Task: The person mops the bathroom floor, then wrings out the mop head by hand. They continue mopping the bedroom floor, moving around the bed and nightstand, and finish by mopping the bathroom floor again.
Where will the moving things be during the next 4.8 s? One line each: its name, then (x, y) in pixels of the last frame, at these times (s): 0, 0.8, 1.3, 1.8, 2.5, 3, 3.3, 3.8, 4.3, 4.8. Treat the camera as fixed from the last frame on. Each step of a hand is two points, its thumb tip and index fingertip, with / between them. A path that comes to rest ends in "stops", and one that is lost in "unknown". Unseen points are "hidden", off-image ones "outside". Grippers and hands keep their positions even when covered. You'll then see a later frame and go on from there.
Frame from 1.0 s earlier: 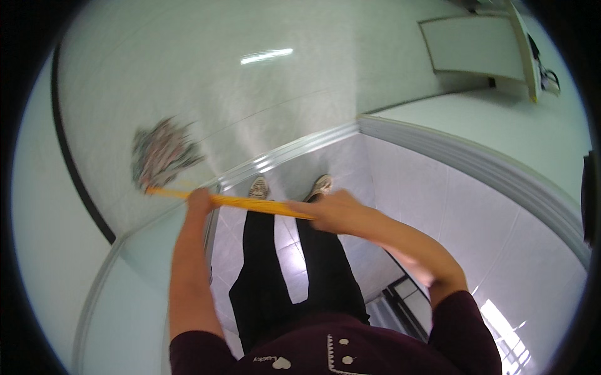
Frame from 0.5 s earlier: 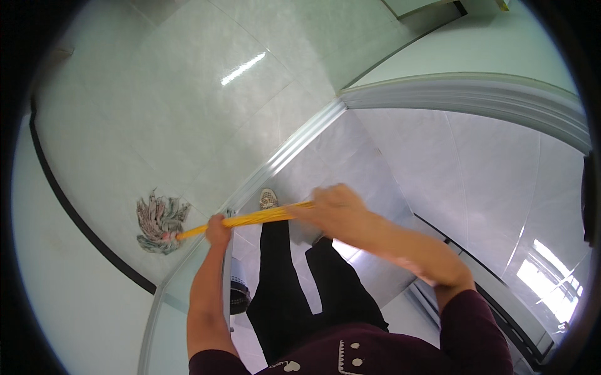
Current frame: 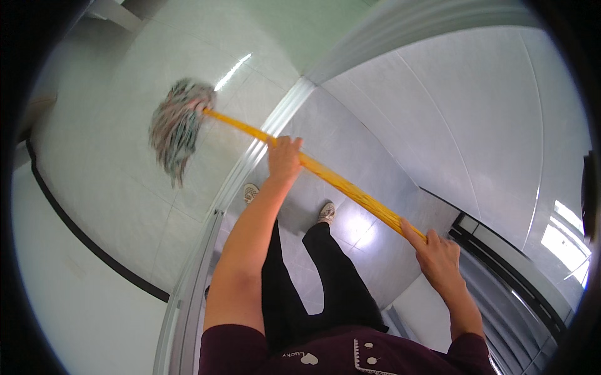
string mop with yellow handle: (246, 128) (304, 212) (337, 183) (349, 138) (284, 216) (359, 173) (350, 133) (310, 164) (213, 240) (212, 239)
left hand: (299, 158)/(299, 143) (342, 248)/(345, 241) (400, 269)/(408, 261) (370, 179)/(372, 176) (318, 240)/(320, 236) (401, 241)/(410, 234) (376, 187)/(380, 183) (367, 209)/(367, 204) (280, 243)/(275, 239) (244, 230)/(240, 227)
right hand: (424, 248)/(405, 222) (435, 325)/(428, 299) (461, 351)/(457, 330) (457, 301)/(453, 267) (441, 324)/(423, 293) (472, 346)/(470, 317) (452, 313)/(448, 277) (463, 345)/(457, 295) (419, 313)/(392, 276) (353, 290)/(319, 257)

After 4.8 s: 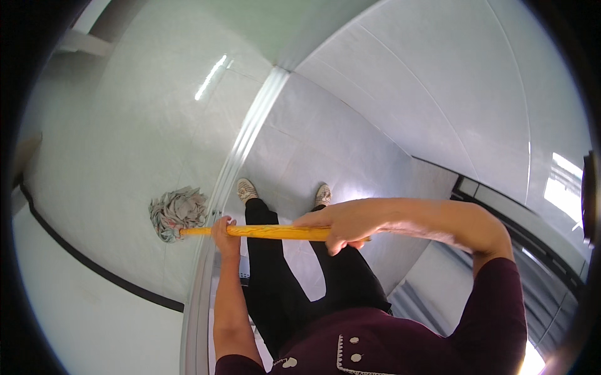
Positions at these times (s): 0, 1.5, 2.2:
string mop with yellow handle: (202, 232) (395, 225) (380, 241)
left hand: (236, 222)/(232, 219) (352, 252)/(363, 252) (343, 262)/(343, 263)
right hand: (339, 252)/(301, 226) (400, 334)/(393, 326) (350, 334)/(347, 326)

